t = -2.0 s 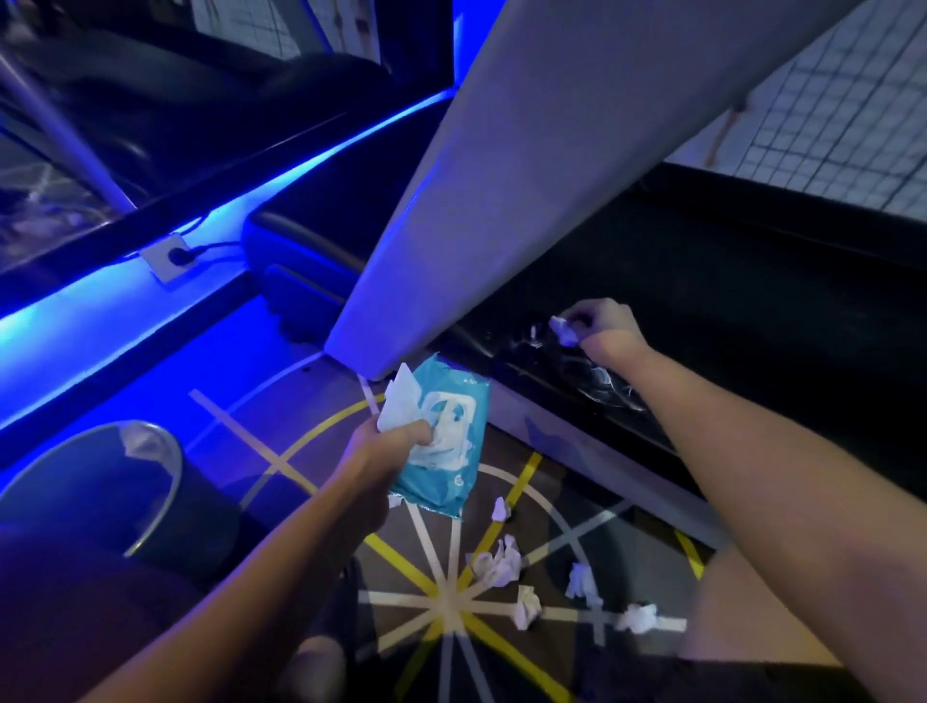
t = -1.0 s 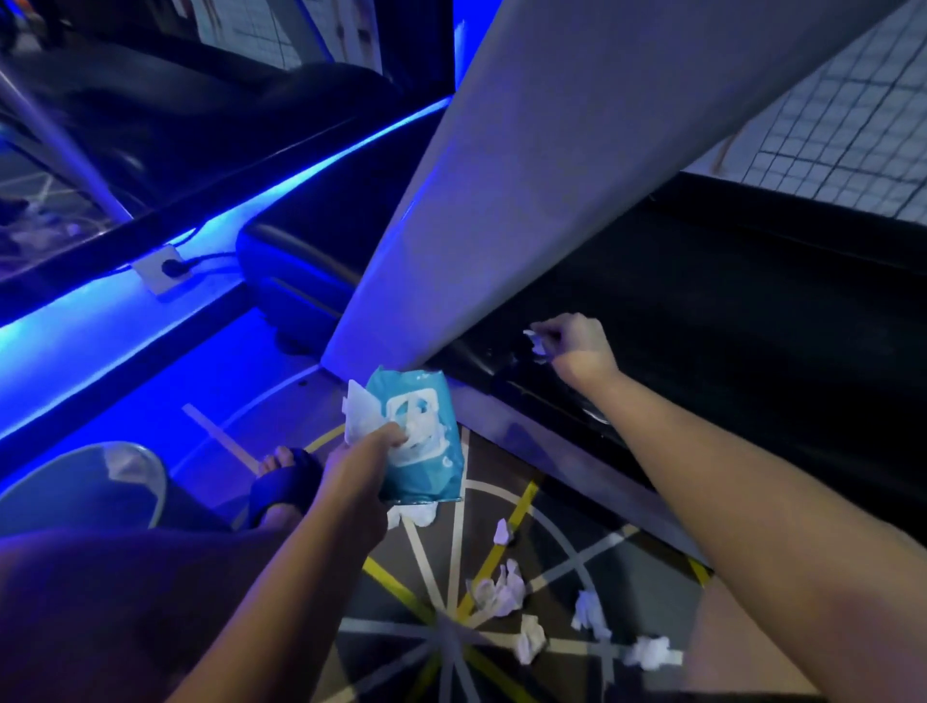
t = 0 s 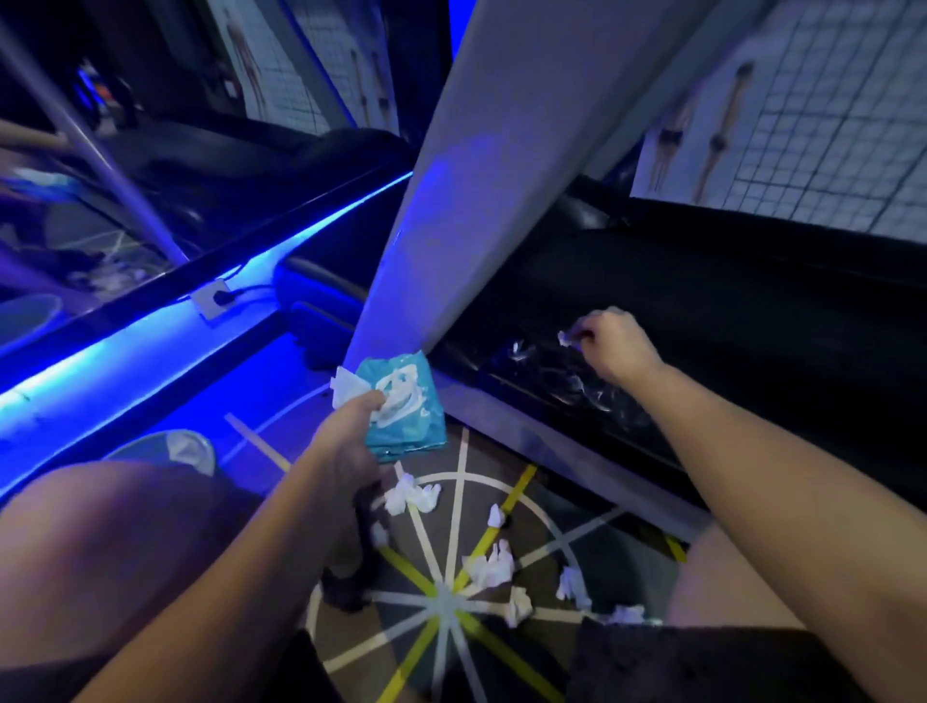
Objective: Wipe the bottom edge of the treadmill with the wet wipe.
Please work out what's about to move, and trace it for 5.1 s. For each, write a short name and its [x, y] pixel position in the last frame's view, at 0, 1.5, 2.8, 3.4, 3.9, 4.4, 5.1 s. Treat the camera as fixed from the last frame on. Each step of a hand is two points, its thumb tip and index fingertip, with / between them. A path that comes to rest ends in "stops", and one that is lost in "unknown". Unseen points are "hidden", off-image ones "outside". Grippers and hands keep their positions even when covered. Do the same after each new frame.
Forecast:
teal wet wipes pack: [398, 403] [436, 412] [425, 434] [427, 430] [453, 423] [437, 425] [459, 414]
crumpled white wet wipe: [569, 336] [506, 345] [522, 353] [490, 356] [558, 360] [504, 364] [527, 318]
left hand: [389, 408]/[393, 410] [423, 419]/[428, 410] [416, 435]/[415, 430] [420, 427]/[414, 424] [448, 420]/[439, 423] [431, 425]/[433, 428] [452, 414]/[449, 416]
right hand: [576, 344]/[565, 343] [514, 349]/[508, 350] [536, 353]/[519, 354] [498, 360]/[492, 362] [557, 359]/[561, 362] [511, 367]/[508, 364] [537, 324]/[532, 321]

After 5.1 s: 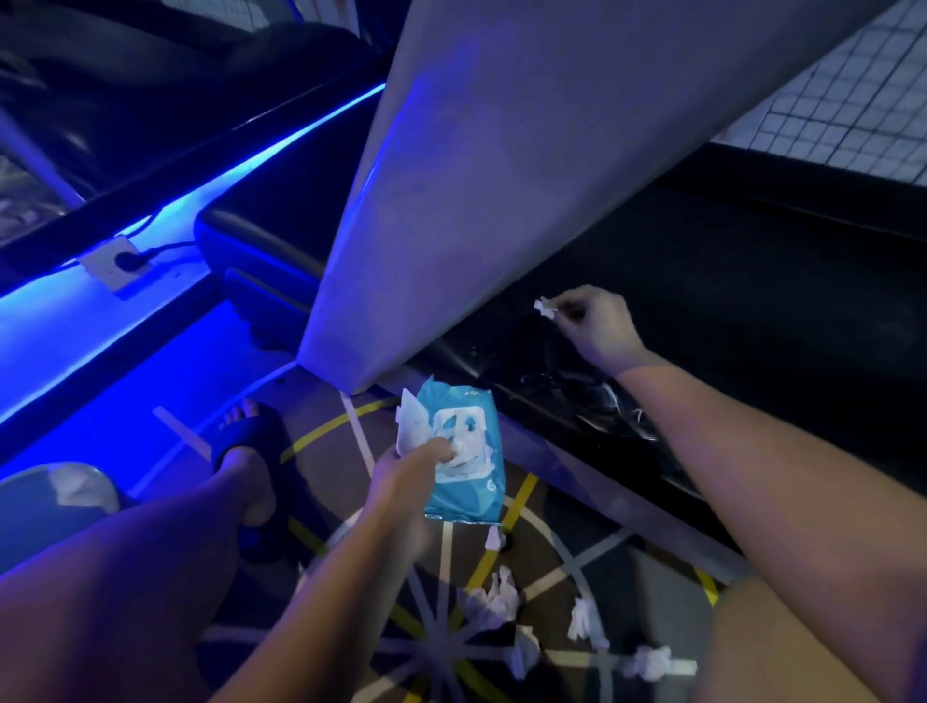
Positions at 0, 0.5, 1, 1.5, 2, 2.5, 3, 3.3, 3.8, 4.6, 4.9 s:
teal wet wipes pack: [458, 449] [465, 448] [437, 471] [470, 463] [433, 476] [426, 473] [446, 470] [455, 468] [442, 470] [446, 463] [445, 474]
crumpled white wet wipe: [545, 307] [546, 347] [543, 357] [564, 403] [617, 368] [544, 333] [548, 343] [563, 376] [559, 335] [572, 324] [538, 328]
left hand: [449, 454]/[444, 450] [459, 447]/[446, 439] [423, 479]/[427, 466] [463, 465]/[447, 450] [425, 484]/[421, 472] [415, 478]/[411, 461] [435, 465]/[422, 447] [445, 468]/[433, 448] [435, 467]/[423, 448] [434, 456]/[420, 437] [433, 469]/[420, 449]
right hand: [558, 316]/[550, 312] [562, 356]/[552, 360] [556, 359]/[544, 353] [570, 407]/[569, 412] [623, 355]/[620, 359] [549, 337]/[545, 322] [546, 338]/[547, 352] [558, 378]/[564, 382] [563, 320]/[561, 331] [572, 322]/[575, 329] [545, 330]/[540, 332]

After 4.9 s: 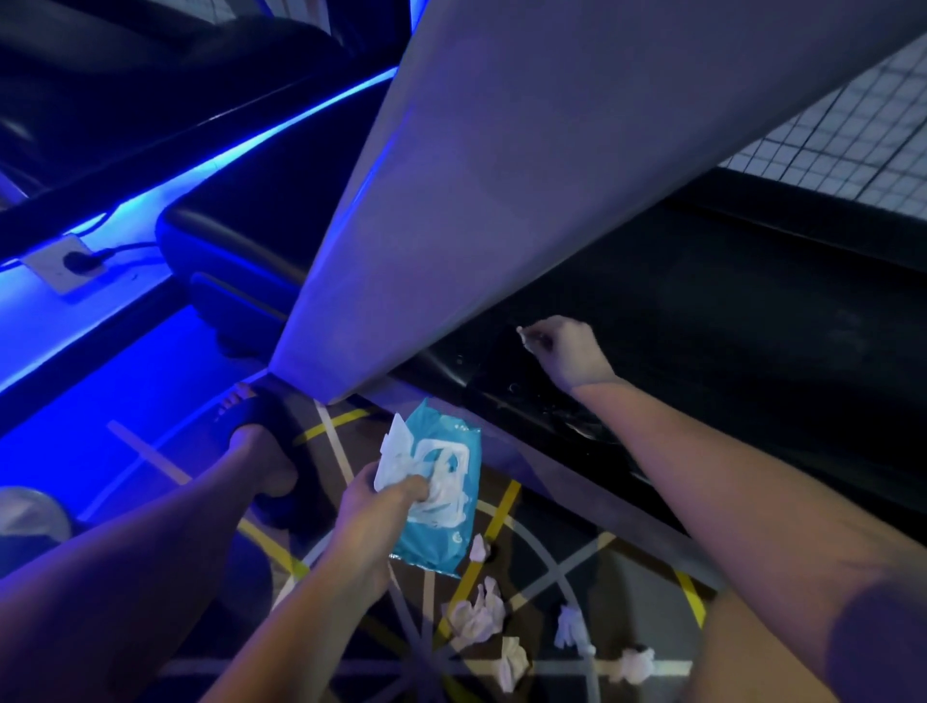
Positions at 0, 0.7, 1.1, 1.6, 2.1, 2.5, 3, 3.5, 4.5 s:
teal wet wipes pack: [435, 487] [443, 475] [435, 476] [444, 473] [440, 493] [446, 495] [467, 498] stops
crumpled white wet wipe: [524, 336] [558, 321] [530, 312] [546, 347] [570, 385] [543, 406] [621, 413] [567, 420] [611, 427]
left hand: [423, 482]/[408, 462] [432, 475]/[417, 451] [424, 477]/[415, 454] [432, 472]/[418, 448] [430, 497]/[418, 473] [433, 497]/[416, 475] [458, 504]/[446, 479] [462, 501]/[450, 480] [463, 492]/[445, 469]
right hand: [531, 338]/[526, 340] [563, 319]/[556, 325] [535, 319]/[527, 297] [546, 348]/[547, 356] [585, 384]/[572, 375] [542, 410]/[553, 423] [624, 414]/[625, 418] [580, 425]/[572, 421] [619, 432]/[613, 430]

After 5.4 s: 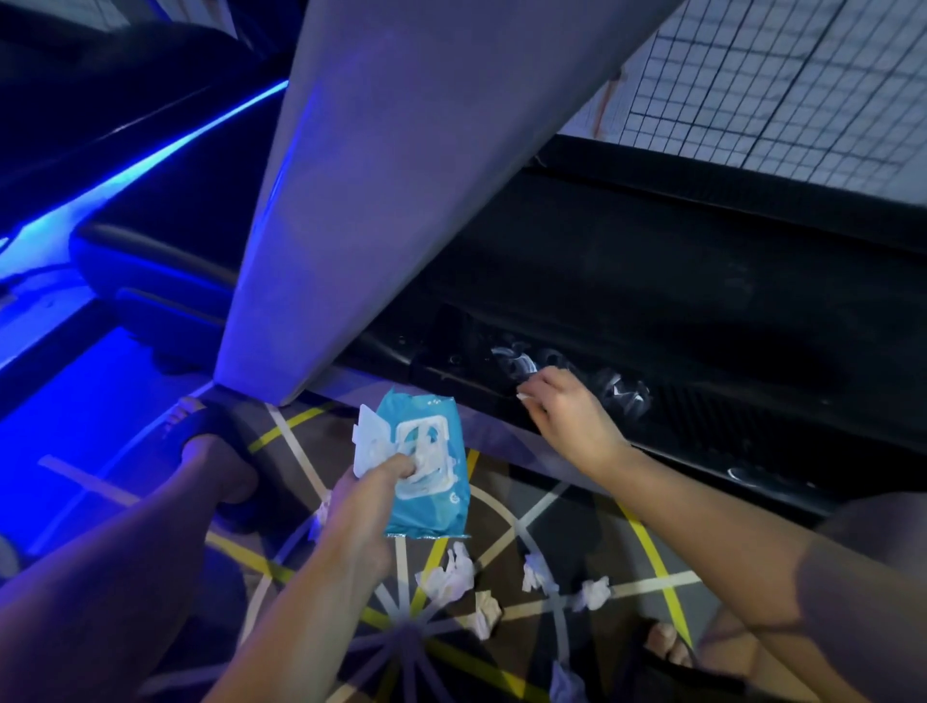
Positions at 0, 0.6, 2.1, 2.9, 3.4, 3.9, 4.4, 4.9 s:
teal wet wipes pack: [420, 462] [416, 460] [397, 459] [390, 458] [391, 458] [394, 455] [382, 458] [397, 454]
crumpled white wet wipe: [523, 396] [540, 373] [501, 362] [541, 351] [463, 349] [520, 362] [506, 341] [477, 332]
left hand: [416, 462]/[404, 454] [411, 455]/[395, 446] [390, 456]/[369, 444] [383, 452]/[361, 438] [384, 455]/[366, 438] [384, 449]/[364, 435] [376, 462]/[362, 445] [390, 459]/[379, 440]
right hand: [528, 403]/[522, 393] [543, 372]/[539, 371] [502, 372]/[499, 375] [548, 357]/[545, 357] [474, 363]/[463, 358] [520, 361]/[518, 356] [504, 341]/[509, 341] [477, 336]/[478, 336]

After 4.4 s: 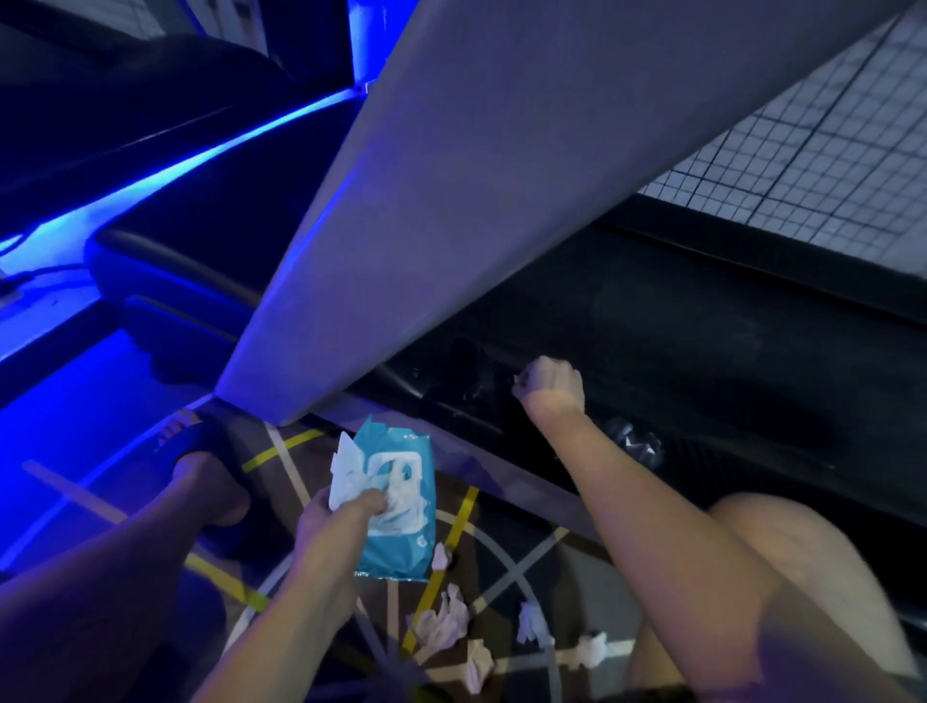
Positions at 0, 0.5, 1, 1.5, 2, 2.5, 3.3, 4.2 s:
teal wet wipes pack: [390, 497] [407, 495] [424, 485] [511, 485] [479, 506] [484, 485] [449, 499] [432, 484]
crumpled white wet wipe: [520, 381] [492, 371] [547, 378] [701, 475] [646, 437] [614, 434] [583, 435] [562, 402]
left hand: [384, 501]/[369, 481] [400, 501]/[389, 478] [415, 486]/[402, 463] [510, 489]/[480, 464] [473, 520]/[458, 485] [479, 494]/[472, 465] [446, 505]/[434, 478] [423, 484]/[403, 461]
right hand: [518, 381]/[522, 381] [491, 374]/[492, 375] [552, 379]/[551, 375] [704, 468]/[693, 467] [653, 431]/[640, 435] [618, 441]/[612, 433] [589, 442]/[582, 430] [563, 410]/[564, 404]

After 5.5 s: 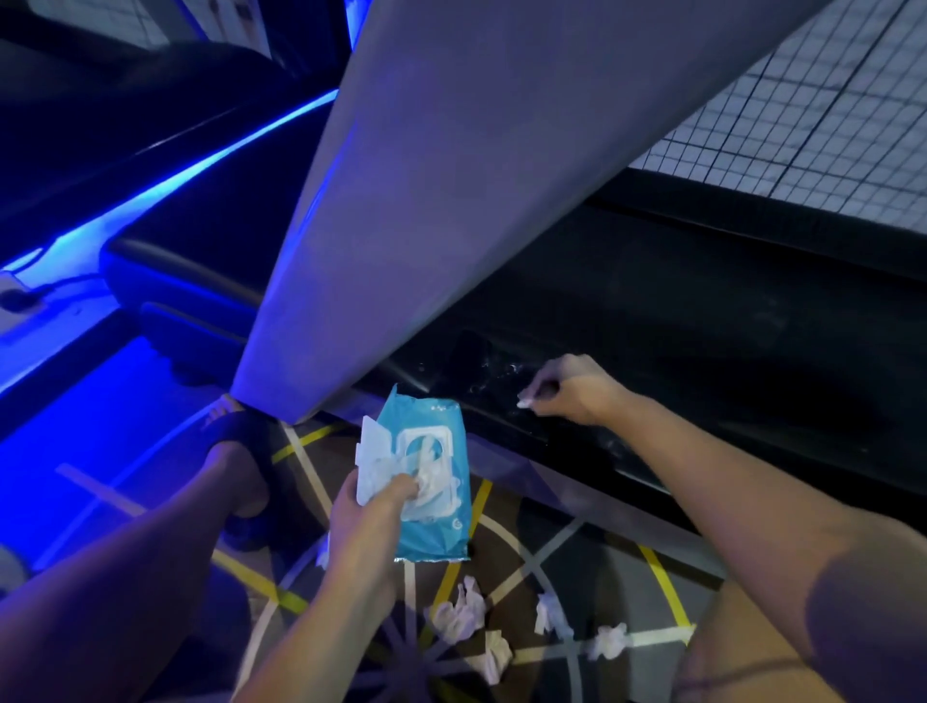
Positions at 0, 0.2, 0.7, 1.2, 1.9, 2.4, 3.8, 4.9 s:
teal wet wipes pack: [422, 475] [425, 470] [411, 459] [433, 449] [496, 466] [482, 481] [472, 480] [459, 472]
crumpled white wet wipe: [527, 401] [555, 394] [525, 405] [496, 382] [665, 435] [677, 429] [681, 406] [578, 425]
left hand: [412, 477]/[393, 454] [417, 471]/[401, 451] [403, 460]/[389, 441] [424, 449]/[401, 430] [488, 483]/[483, 456] [474, 500]/[464, 473] [468, 495]/[449, 471] [450, 483]/[434, 460]
right hand: [533, 406]/[529, 402] [557, 396]/[557, 394] [529, 412]/[529, 412] [516, 390]/[499, 387] [676, 447]/[666, 440] [681, 436]/[675, 432] [678, 407]/[674, 404] [583, 427]/[574, 423]

